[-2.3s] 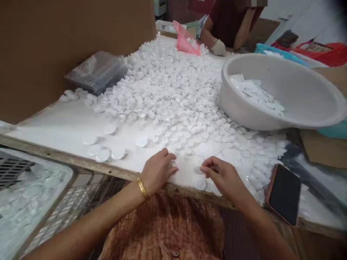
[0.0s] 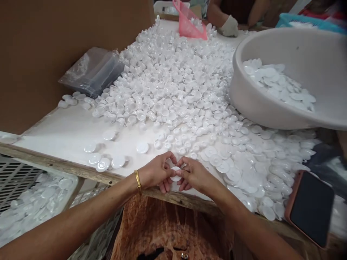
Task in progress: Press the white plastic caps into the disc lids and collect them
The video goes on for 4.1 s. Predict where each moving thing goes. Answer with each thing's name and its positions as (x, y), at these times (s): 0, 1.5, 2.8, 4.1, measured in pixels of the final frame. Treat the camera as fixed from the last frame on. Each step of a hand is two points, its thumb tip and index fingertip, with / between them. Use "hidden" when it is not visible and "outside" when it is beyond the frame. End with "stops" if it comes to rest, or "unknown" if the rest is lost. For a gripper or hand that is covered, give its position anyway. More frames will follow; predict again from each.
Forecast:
white plastic disc lid: (176, 173) (107, 159) stops
white plastic disc lid: hidden (175, 164) (161, 165) (120, 159)
left hand: (184, 172)/(178, 165) (175, 165)/(173, 165) (161, 164)/(163, 158) (178, 167)/(177, 162)
right hand: (175, 171)/(177, 169) (177, 165)/(179, 164) (191, 165)/(192, 164) (184, 176)/(179, 172)

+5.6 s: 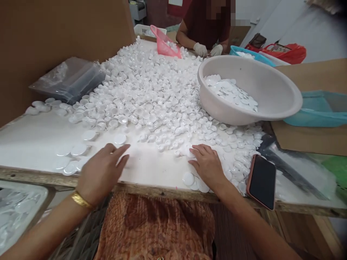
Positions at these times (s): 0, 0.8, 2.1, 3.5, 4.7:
white plastic disc lid: (143, 164) (115, 158) stops
white plastic disc lid: hidden (173, 162) (171, 165) (127, 168) (127, 168)
left hand: (130, 156)/(131, 148) (169, 161)/(173, 164) (173, 158)/(165, 170) (172, 153)/(175, 148) (179, 150)/(177, 152)
right hand: (191, 158)/(189, 150) (173, 161)/(174, 158) (171, 162)/(175, 157) (184, 147)/(186, 145) (181, 150)/(183, 151)

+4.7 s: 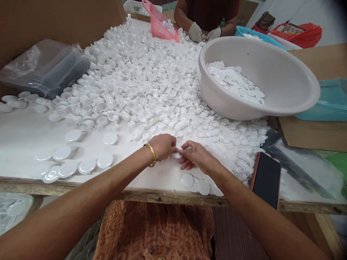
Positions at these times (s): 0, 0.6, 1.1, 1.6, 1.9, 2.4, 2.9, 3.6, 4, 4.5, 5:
white plastic disc lid: (177, 153) (178, 156) (181, 163) (182, 162) (182, 163) (163, 168) (134, 171) stops
left hand: (177, 150)/(174, 152) (179, 153)/(173, 158) (174, 165)/(173, 169) (174, 160)/(177, 162) (178, 157)/(178, 164) (155, 165)/(156, 170) (165, 168)/(169, 162) (162, 164)/(166, 155) (172, 162)/(176, 158) (176, 160)/(179, 159) (176, 161)/(179, 158)
right hand: (179, 150)/(181, 150) (179, 153)/(183, 153) (180, 162)/(183, 160) (177, 163)/(182, 158) (177, 163)/(182, 157) (156, 171)/(164, 166) (186, 149)/(184, 141) (172, 167)/(174, 157) (175, 168)/(175, 161) (174, 160)/(176, 158) (175, 160)/(176, 156)

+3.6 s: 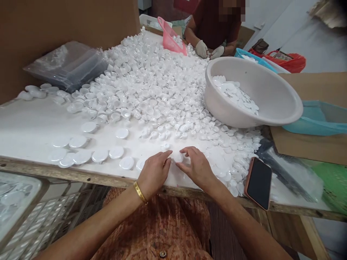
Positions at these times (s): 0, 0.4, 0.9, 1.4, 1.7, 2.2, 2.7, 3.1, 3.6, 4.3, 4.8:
white plastic disc lid: (177, 156) (178, 159) (178, 158) (179, 159) (177, 159) (182, 187) (177, 201) hidden hidden (164, 182) (150, 172)
left hand: (169, 159)/(172, 151) (177, 158)/(180, 156) (181, 156)/(183, 157) (181, 157)/(183, 156) (175, 159)/(179, 158) (176, 181)/(178, 194) (175, 162)/(185, 161) (178, 174)/(187, 167) (190, 188)/(197, 171) (135, 147)/(142, 136) (113, 151)/(117, 140)
right hand: (178, 163)/(179, 153) (179, 164)/(180, 158) (179, 156)/(181, 155) (179, 157)/(180, 154) (188, 153)/(183, 157) (191, 187)/(186, 178) (184, 211)/(184, 197) (185, 208)/(175, 204) (180, 209)/(179, 211) (166, 181)/(166, 184) (155, 167)/(151, 165)

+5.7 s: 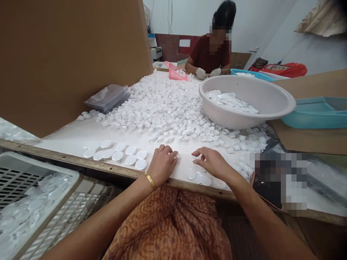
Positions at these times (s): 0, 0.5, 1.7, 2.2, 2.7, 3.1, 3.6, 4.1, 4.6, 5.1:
white plastic disc lid: (197, 157) (188, 160) hidden hidden hidden hidden hidden hidden hidden hidden

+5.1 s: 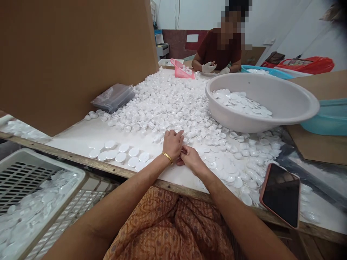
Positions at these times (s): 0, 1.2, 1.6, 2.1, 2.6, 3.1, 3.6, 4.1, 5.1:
white plastic disc lid: hidden hidden hidden (199, 151) (199, 152) (177, 149) hidden hidden (165, 168)
left hand: (183, 136)/(184, 131) (186, 140)/(188, 130) (184, 144)/(186, 132) (164, 139)/(165, 136) (176, 152)/(180, 148) (176, 134)/(179, 131) (184, 137)/(187, 127) (188, 138)/(191, 128) (167, 137)/(170, 133)
right hand: (178, 154)/(177, 152) (184, 156)/(184, 145) (189, 154)/(187, 146) (200, 153)/(199, 150) (198, 154)/(202, 149) (174, 154)/(177, 147) (179, 156)/(180, 151) (181, 158)/(183, 153) (204, 165)/(203, 158)

